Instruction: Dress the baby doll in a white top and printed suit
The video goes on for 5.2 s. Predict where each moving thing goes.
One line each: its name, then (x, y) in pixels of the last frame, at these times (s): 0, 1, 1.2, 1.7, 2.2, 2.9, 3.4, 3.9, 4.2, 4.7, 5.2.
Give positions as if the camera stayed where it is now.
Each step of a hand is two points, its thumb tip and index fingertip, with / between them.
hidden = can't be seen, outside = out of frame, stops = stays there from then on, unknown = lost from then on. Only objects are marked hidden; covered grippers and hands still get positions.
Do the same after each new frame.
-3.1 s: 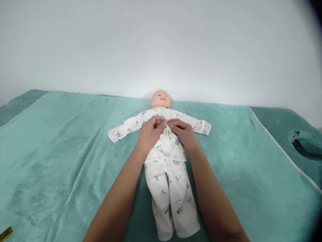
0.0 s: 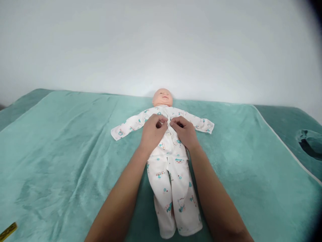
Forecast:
left hand: (165, 123)/(167, 122) (165, 122)/(167, 119) (164, 122)/(169, 121) (164, 141)/(168, 137) (165, 138)/(166, 138) (166, 140)/(170, 139) (168, 140)/(168, 139) (167, 139)/(168, 140) (166, 140)/(169, 140) (164, 139)/(167, 139) (164, 140)/(165, 137)
right hand: (172, 123)/(171, 125) (173, 122)/(172, 122) (175, 121)/(173, 120) (170, 143)/(169, 131) (173, 136)/(172, 138) (173, 137)/(171, 135) (172, 140)/(168, 138) (169, 142)/(168, 138) (169, 143)/(168, 138) stops

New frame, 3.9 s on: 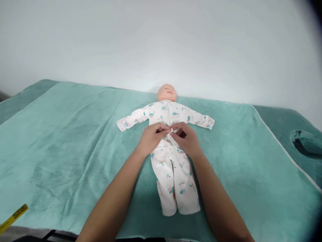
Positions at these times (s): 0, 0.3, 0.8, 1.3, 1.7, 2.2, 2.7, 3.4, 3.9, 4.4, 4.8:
white printed baby top: (170, 121) (169, 121) (169, 121) (170, 121) (170, 125) (171, 127) (169, 126) (171, 126) (169, 126) stops
left hand: (171, 130)/(171, 132) (170, 131)/(172, 131) (168, 130)/(170, 131) (167, 130)/(168, 128) (169, 149)/(167, 145) (157, 150)/(158, 151) (123, 124)/(118, 125) (112, 117)/(110, 114) (148, 152)/(149, 146) (145, 157)/(147, 157) (169, 206)/(165, 186)
right hand: (172, 133)/(171, 130) (172, 134)/(171, 129) (173, 134)/(172, 128) (172, 134)/(172, 127) (170, 145)/(178, 146) (181, 153)/(179, 154) (209, 121)/(212, 121) unknown

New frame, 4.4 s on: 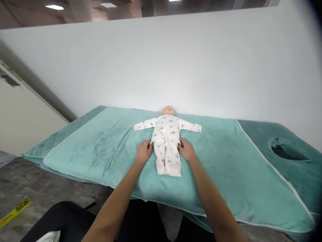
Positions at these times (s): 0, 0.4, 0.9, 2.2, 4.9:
left hand: (151, 145)/(152, 146) (162, 173)/(161, 161) (155, 169)/(159, 161) (151, 174)/(156, 165) unknown
right hand: (179, 145)/(178, 143) (174, 170)/(177, 167) (177, 170)/(180, 175) (169, 175)/(162, 169) (181, 147)/(181, 145)

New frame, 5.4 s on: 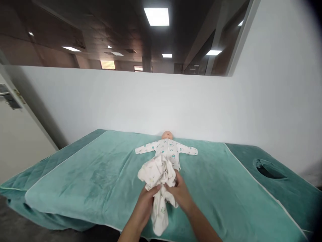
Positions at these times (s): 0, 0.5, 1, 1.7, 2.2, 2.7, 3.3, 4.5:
crumpled white clothes bundle: (159, 180) (198, 160) (207, 168) (207, 168) (207, 168) (208, 168) (205, 165) (205, 165)
left hand: (161, 186)/(161, 173) (151, 185)/(151, 184) (157, 160)/(159, 160) (167, 141)/(168, 140) (167, 141)/(168, 140) (166, 141)/(168, 140) (165, 141)/(168, 140) (167, 148)/(170, 145)
right hand: (166, 181)/(167, 168) (207, 171)/(205, 162) (185, 165)/(186, 157) (183, 146)/(184, 146) (181, 145)/(180, 145) (190, 147)/(194, 144) (168, 141)/(170, 144) (171, 147)/(172, 151)

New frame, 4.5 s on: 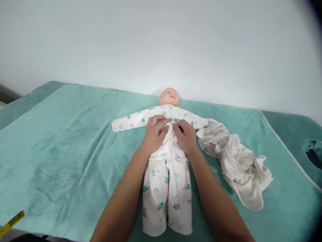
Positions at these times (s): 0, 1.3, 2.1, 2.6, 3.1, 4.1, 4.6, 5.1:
white printed baby top: (170, 131) (171, 131) (172, 131) (173, 130) (174, 130) (173, 130) (143, 128) (192, 127)
left hand: (168, 126)/(172, 119) (167, 127)/(174, 122) (165, 132)/(172, 136) (165, 132)/(174, 135) (166, 132)/(174, 134) (166, 129)/(166, 128) (124, 122)/(122, 117) (148, 121)/(151, 111)
right hand: (176, 124)/(177, 131) (177, 124)/(176, 124) (173, 144)/(173, 147) (178, 141)/(177, 145) (179, 136)/(178, 141) (188, 133)/(188, 136) (211, 129)/(210, 127) (202, 127)/(205, 120)

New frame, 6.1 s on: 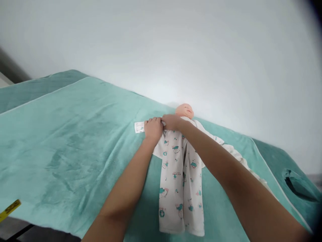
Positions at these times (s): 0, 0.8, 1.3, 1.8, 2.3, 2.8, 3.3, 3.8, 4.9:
baby doll: (180, 147) (190, 150) (189, 151) (186, 147) (186, 147) (185, 150) (178, 150) (177, 150) (183, 144)
white printed baby top: (159, 147) (165, 142) (164, 143) (158, 142) (202, 145) (202, 146) (203, 146) (199, 144) (203, 152)
white printed baby pants: (181, 180) (188, 181) (188, 182) (185, 178) (185, 178) (182, 179) (173, 176) (177, 178) (180, 189)
left hand: (160, 123)/(161, 122) (155, 126)/(159, 124) (158, 130)/(156, 122) (150, 132)/(147, 127) (164, 131)/(167, 120) (201, 138)/(204, 124) (198, 137)/(199, 132) (199, 131)/(200, 125) (208, 143)/(206, 140)
right hand: (162, 127)/(161, 125) (180, 122)/(176, 117) (175, 125)/(169, 118) (207, 140)/(207, 132) (221, 144)/(221, 143) (223, 145)/(222, 148) (228, 146)/(229, 149) (230, 146)/(231, 148) (230, 144)/(228, 143)

